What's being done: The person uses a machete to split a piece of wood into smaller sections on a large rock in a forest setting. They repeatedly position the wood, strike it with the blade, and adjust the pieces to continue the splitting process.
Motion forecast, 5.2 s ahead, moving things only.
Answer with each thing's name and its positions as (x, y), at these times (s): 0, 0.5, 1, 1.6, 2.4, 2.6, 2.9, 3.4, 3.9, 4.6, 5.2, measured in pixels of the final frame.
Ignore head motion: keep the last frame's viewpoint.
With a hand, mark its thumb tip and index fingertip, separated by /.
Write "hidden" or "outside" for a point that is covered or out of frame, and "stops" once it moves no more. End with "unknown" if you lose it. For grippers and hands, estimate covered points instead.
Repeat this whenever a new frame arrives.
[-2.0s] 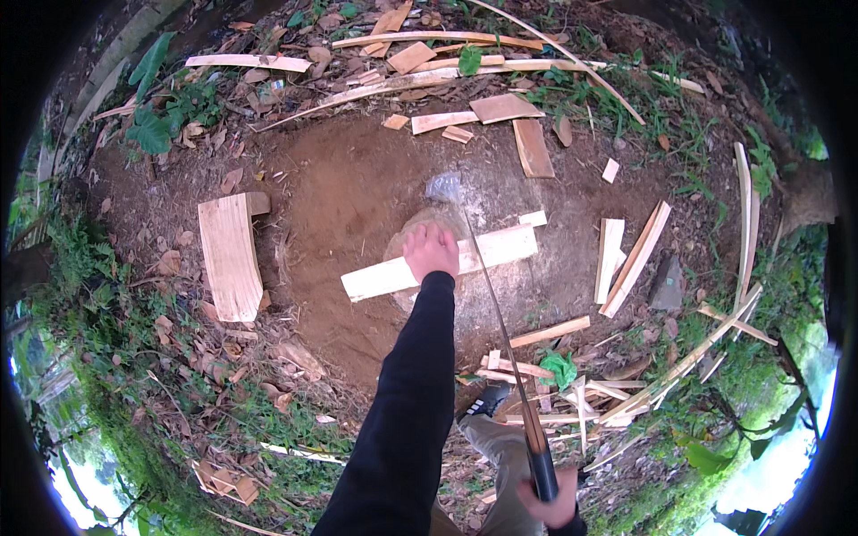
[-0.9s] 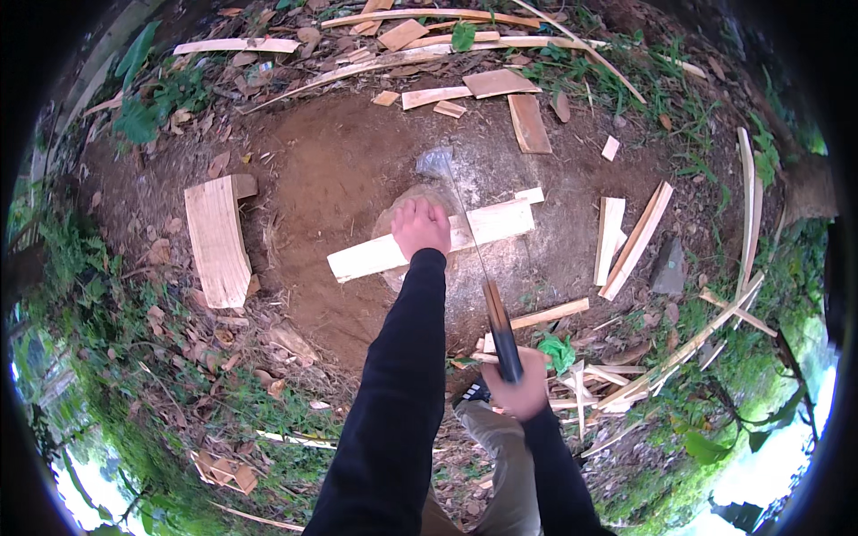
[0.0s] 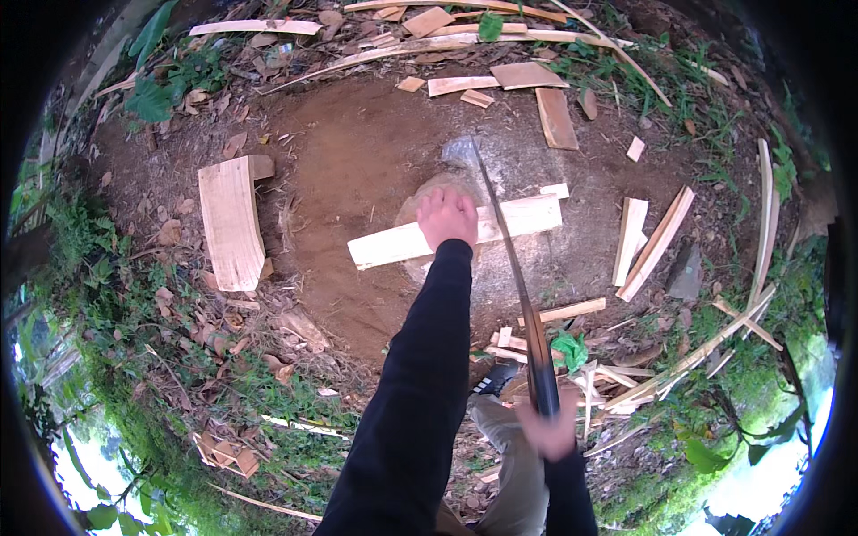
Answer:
hand saw with black and wooden handle: (528, 314) (529, 293) (514, 238) (526, 307) (510, 240) (531, 349) (502, 219) (508, 236) (504, 237) (538, 380) (518, 260)
right hand: (519, 399)/(533, 403) (521, 376)/(531, 384) (509, 330)/(522, 339) (524, 388)/(528, 390) (512, 343)/(527, 350) (519, 442)/(534, 451) (501, 301)/(516, 319) (505, 329)/(520, 346) (500, 320)/(514, 334) (523, 455)/(533, 458) (514, 342)/(527, 355)

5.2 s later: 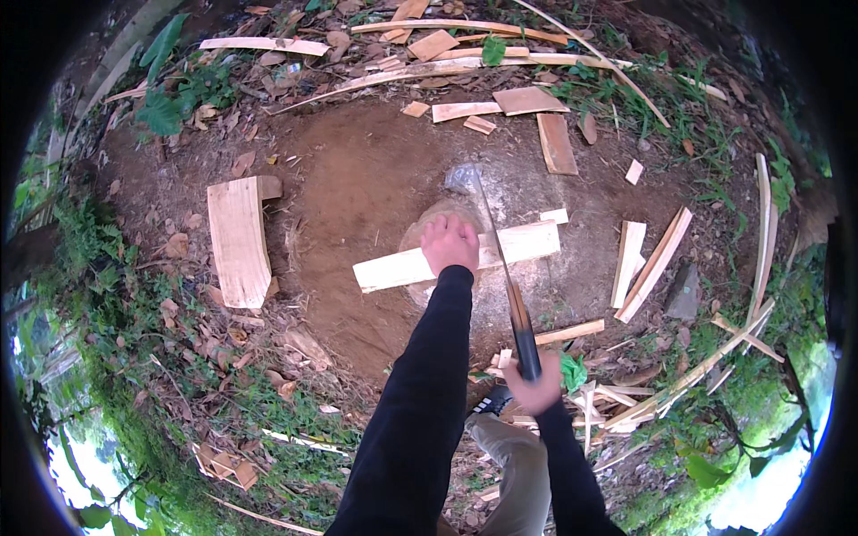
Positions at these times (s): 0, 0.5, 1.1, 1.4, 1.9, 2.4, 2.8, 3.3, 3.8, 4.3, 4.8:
hand saw with black and wooden handle: (512, 285) (497, 254) (498, 313) (502, 277) (494, 256) (499, 262) (515, 299) (517, 287) (496, 270) (500, 258) (507, 276)
left hand: (464, 223)/(457, 227) (459, 225)/(453, 232) (446, 219)/(442, 229) (457, 224)/(453, 234) (453, 222)/(449, 233) (452, 223)/(448, 235) (460, 224)/(455, 235) (459, 218)/(456, 230) (454, 217)/(449, 228) stops
right hand: (509, 364)/(521, 377) (494, 341)/(506, 350) (489, 395)/(497, 400) (500, 354)/(510, 362) (492, 340)/(504, 349) (493, 341)/(505, 355) (510, 378)/(520, 388) (512, 366)/(523, 377) (485, 352)/(501, 359) (498, 338)/(508, 352) (509, 354)/(521, 371)

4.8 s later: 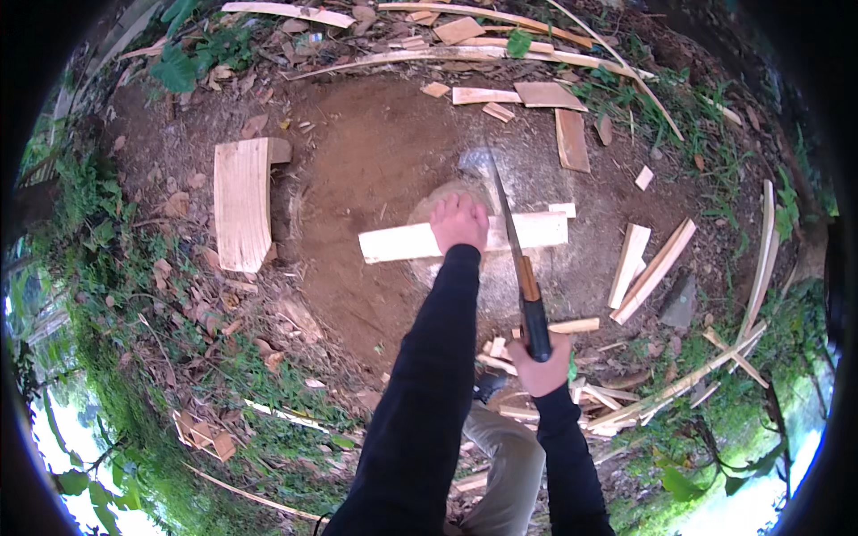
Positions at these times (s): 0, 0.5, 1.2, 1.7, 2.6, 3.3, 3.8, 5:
hand saw with black and wooden handle: (523, 260) (516, 262) (527, 330) (520, 310) (518, 320) (514, 289) (526, 345) (519, 255)
right hand: (516, 338)/(526, 357) (506, 344)/(515, 352) (507, 414)/(519, 421) (504, 382)/(511, 390) (495, 391)/(510, 395) (497, 366)/(507, 360) (507, 427)/(519, 433) (506, 328)/(514, 336)

